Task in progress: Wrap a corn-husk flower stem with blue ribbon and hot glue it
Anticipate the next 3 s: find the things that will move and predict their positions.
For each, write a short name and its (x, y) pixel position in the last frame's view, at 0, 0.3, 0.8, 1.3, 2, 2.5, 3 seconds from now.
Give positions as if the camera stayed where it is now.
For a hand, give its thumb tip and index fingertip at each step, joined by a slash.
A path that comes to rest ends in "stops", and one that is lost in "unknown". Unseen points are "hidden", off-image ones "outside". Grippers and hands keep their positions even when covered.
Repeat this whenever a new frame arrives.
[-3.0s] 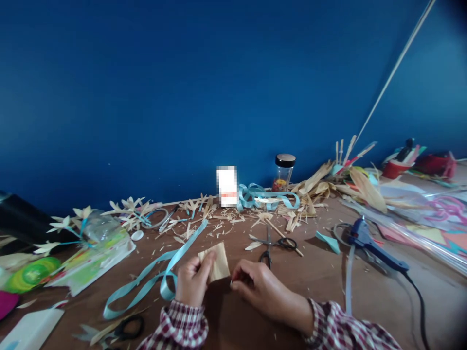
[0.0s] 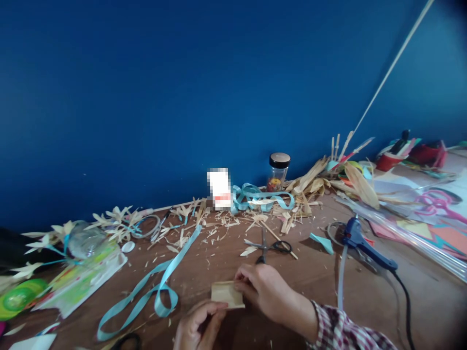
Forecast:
rectangular corn husk piece: (227, 295) (226, 273) (224, 261) (226, 261) (230, 263) (230, 256) (232, 257)
small corn husk petal: (249, 251) (249, 251) (241, 252) (232, 254) (233, 257) (228, 252) (230, 253)
left hand: (222, 307)/(226, 307) (225, 278)/(228, 284) (223, 267)/(226, 271) (230, 259)/(231, 270) (238, 262)/(239, 267) (228, 259)/(230, 265) (230, 260)/(232, 266)
right hand: (238, 284)/(238, 285) (252, 251)/(249, 256) (248, 251)/(248, 255) (242, 253)/(238, 255) (242, 258)/(240, 252) (245, 247)/(242, 249) (240, 255)/(242, 257)

